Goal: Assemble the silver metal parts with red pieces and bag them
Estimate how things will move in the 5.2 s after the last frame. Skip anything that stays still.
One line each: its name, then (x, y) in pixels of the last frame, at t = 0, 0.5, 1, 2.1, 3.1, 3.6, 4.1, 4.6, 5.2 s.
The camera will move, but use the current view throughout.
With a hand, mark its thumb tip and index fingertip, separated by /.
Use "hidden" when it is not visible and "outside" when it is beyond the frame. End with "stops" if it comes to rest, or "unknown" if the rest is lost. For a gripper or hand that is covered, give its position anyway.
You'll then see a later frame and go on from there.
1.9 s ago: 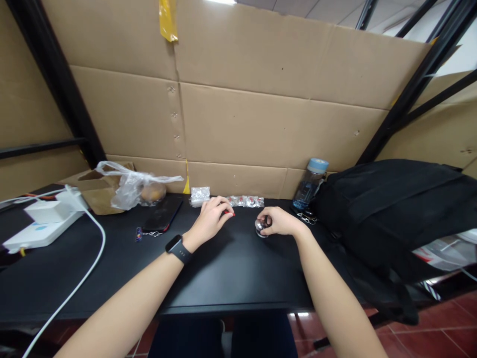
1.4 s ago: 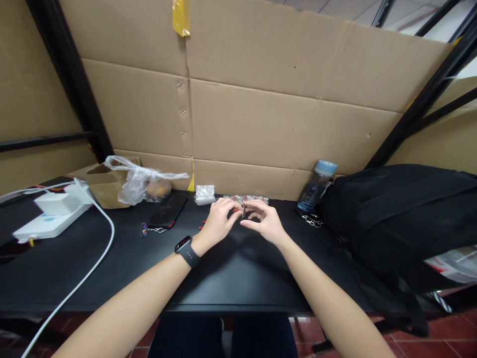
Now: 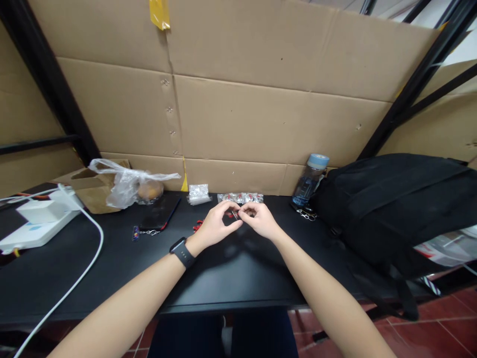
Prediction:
silver metal disc: (233, 214) (231, 221) (237, 230) stops
silver metal disc: hidden hidden (262, 226) (248, 209) (235, 205) (236, 207) (235, 209) (233, 215) (230, 214)
small red piece: (236, 215) (235, 219) (238, 228) (238, 228) (238, 228) (238, 228) (238, 228) (238, 228) hidden
small red piece: hidden hidden hidden (220, 208) (231, 208) (232, 209) (233, 211) (234, 213) (225, 214)
left hand: (240, 221)/(241, 211) (236, 229)/(240, 218) (206, 221)/(206, 222) (219, 210)/(221, 208) (231, 209)/(233, 212) (233, 212)/(236, 213) (233, 211)/(234, 213) (235, 219)/(238, 214) (227, 214)/(229, 215)
right hand: (240, 214)/(239, 215) (240, 218)/(239, 220) (263, 238)/(256, 220) (245, 218)/(242, 204) (234, 219)/(239, 208) (235, 215)/(239, 209) (237, 212)/(237, 212) (238, 213)/(238, 215) (238, 232)/(235, 222)

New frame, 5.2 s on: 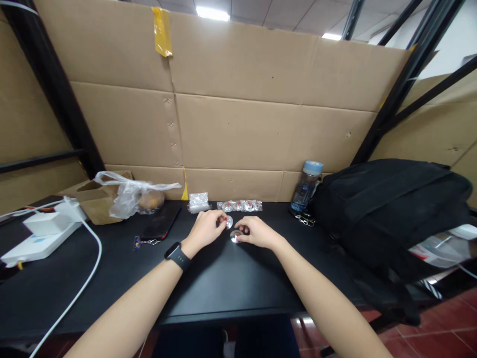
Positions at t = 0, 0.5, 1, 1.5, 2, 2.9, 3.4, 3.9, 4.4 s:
silver metal disc: (236, 236) (236, 217) (233, 220) (234, 221) (239, 215) (258, 205) (258, 208) (253, 215) (247, 228)
silver metal disc: (229, 222) (228, 219) (231, 220) (232, 221) (238, 216) (254, 205) (254, 208) (249, 215) (244, 228)
small red piece: hidden hidden (237, 220) (240, 221) (245, 215) (260, 205) (258, 210) (255, 213) hidden
small red piece: (224, 222) (224, 218) (227, 218) (229, 220) (233, 217) (249, 206) hidden hidden hidden
small clear plastic bag: hidden hidden hidden hidden (197, 200) (237, 220) (236, 225) (234, 225) (231, 222)
left hand: (226, 221)/(228, 223) (226, 219)/(226, 222) (230, 217)/(230, 218) (231, 220)/(233, 221) (192, 204)/(196, 200) (228, 231)/(232, 231) (236, 243)/(240, 238) (233, 242)/(241, 232) (231, 243)/(240, 235)
right hand: (237, 240)/(234, 230) (240, 218)/(238, 221) (234, 218)/(236, 220) (235, 232)/(232, 212) (238, 226)/(237, 208) (251, 212)/(253, 198) (250, 216)/(250, 201) (248, 223)/(248, 216) (245, 236)/(244, 230)

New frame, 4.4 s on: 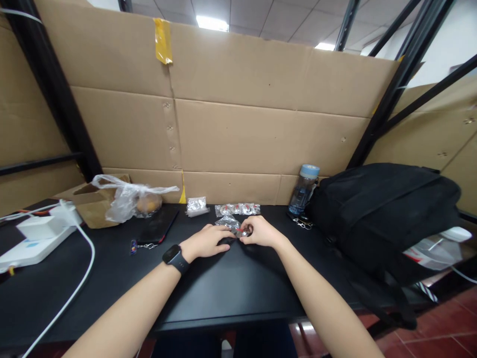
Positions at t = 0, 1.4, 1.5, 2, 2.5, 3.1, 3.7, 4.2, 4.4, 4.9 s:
silver metal disc: (244, 232) (233, 232) (234, 230) (229, 229) hidden hidden (231, 227) (233, 226) (232, 227) (235, 217)
small clear plastic bag: (229, 226) (229, 230) (229, 230) (232, 234) (230, 225) (231, 231) (230, 227) (233, 226) (232, 227) (235, 217)
left hand: (229, 248)/(238, 239) (225, 251)/(234, 247) (224, 251)/(234, 249) (220, 238)/(226, 232) (222, 227)/(222, 226) (228, 233)/(228, 230) (223, 223)/(225, 225) (227, 229)/(228, 225) (226, 231)/(227, 224) (215, 219)/(218, 216)
right hand: (242, 240)/(241, 234) (236, 235)/(238, 227) (234, 232)/(237, 225) (242, 232)/(237, 228) (239, 226)/(239, 228) (235, 236)/(234, 232) (237, 227)/(236, 223) (238, 225)/(238, 219) (238, 227)/(237, 224) (241, 216)/(240, 219)

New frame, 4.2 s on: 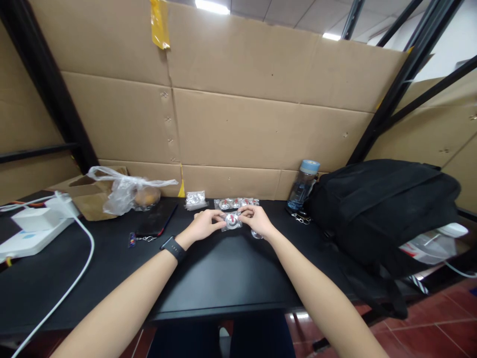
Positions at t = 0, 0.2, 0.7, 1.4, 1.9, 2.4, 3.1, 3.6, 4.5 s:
silver metal disc: (233, 220) (231, 221) (234, 211) (233, 209) (233, 209) (233, 209) hidden hidden hidden
silver metal disc: hidden hidden (258, 233) (258, 233) (257, 231) (256, 230) (230, 214) (230, 214) (233, 217)
small red piece: hidden hidden hidden hidden (215, 213) (222, 216) (226, 214) (226, 214) (232, 218)
small clear plastic bag: (233, 220) (231, 221) (234, 211) stops
left hand: (226, 222)/(227, 219) (225, 224)/(226, 218) (214, 212)/(217, 209) (208, 226)/(209, 229) (214, 214)/(214, 216) (220, 218)/(221, 218) (227, 215)/(227, 215) (226, 216)/(229, 216) (234, 222)/(236, 219)
right hand: (237, 218)/(237, 213) (237, 220)/(236, 217) (240, 210)/(240, 213) (251, 234)/(247, 222) (259, 242)/(252, 229) (259, 240)/(251, 227) (229, 225)/(230, 208) (228, 227)/(232, 215) (234, 218)/(235, 221)

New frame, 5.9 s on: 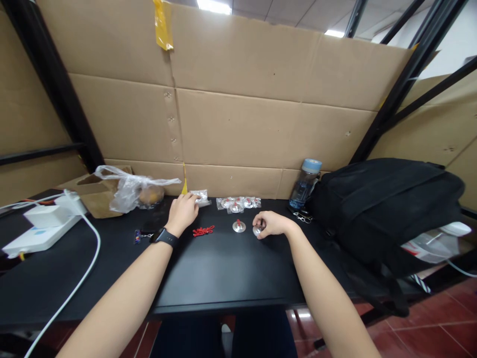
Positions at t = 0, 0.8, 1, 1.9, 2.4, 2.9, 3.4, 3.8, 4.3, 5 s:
silver metal disc: (259, 229) (258, 216) (253, 211) (233, 210) (231, 210) (231, 215) (226, 219) (226, 225) stops
small red piece: hidden (214, 225) (216, 215) (228, 210) (227, 209) (231, 214) (228, 217) (225, 220) (225, 222) hidden
small clear plastic bag: hidden hidden hidden hidden hidden hidden hidden (199, 197) (195, 200) (233, 212)
left hand: (197, 204)/(199, 199) (211, 224)/(211, 228) (217, 215)/(216, 218) (231, 212)/(233, 212) (230, 210)/(231, 211) (231, 210)/(235, 207) (230, 219)/(230, 220) (221, 217)/(224, 216) (192, 201)/(192, 203) (230, 217)/(234, 217)
right hand: (260, 240)/(254, 228) (256, 226)/(253, 215) (250, 220)/(248, 207) (232, 222)/(234, 205) (234, 216)/(232, 215) (233, 217)/(235, 220) (237, 217)/(236, 217) (244, 216)/(241, 212) (245, 215)/(242, 211) (244, 221)/(241, 214)

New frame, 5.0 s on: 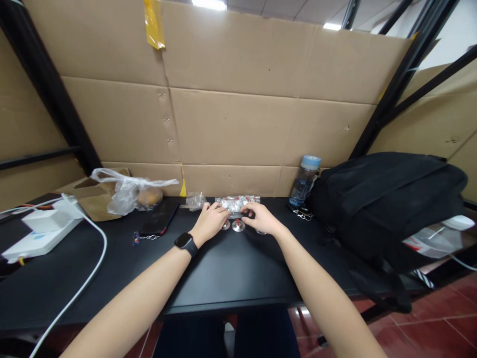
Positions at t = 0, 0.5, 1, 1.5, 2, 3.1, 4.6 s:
silver metal disc: (238, 226) (237, 225) (237, 227) (235, 215) (231, 211) (249, 214) (239, 216)
silver metal disc: (226, 226) (226, 226) (223, 225) (226, 215) (228, 211) (245, 214) hidden
small red piece: (238, 223) (238, 222) (238, 224) (241, 211) (237, 208) (251, 215) hidden
left hand: (229, 216)/(233, 216) (227, 223)/(229, 222) (222, 222)/(224, 226) (222, 214)/(225, 213) (229, 210)/(227, 207) (229, 238)/(236, 230) (221, 234)/(235, 232)
right hand: (243, 220)/(240, 213) (240, 227)/(235, 222) (240, 226)/(238, 226) (238, 214)/(238, 216) (235, 209)/(236, 210) (245, 224)/(243, 214) (234, 225)/(237, 216)

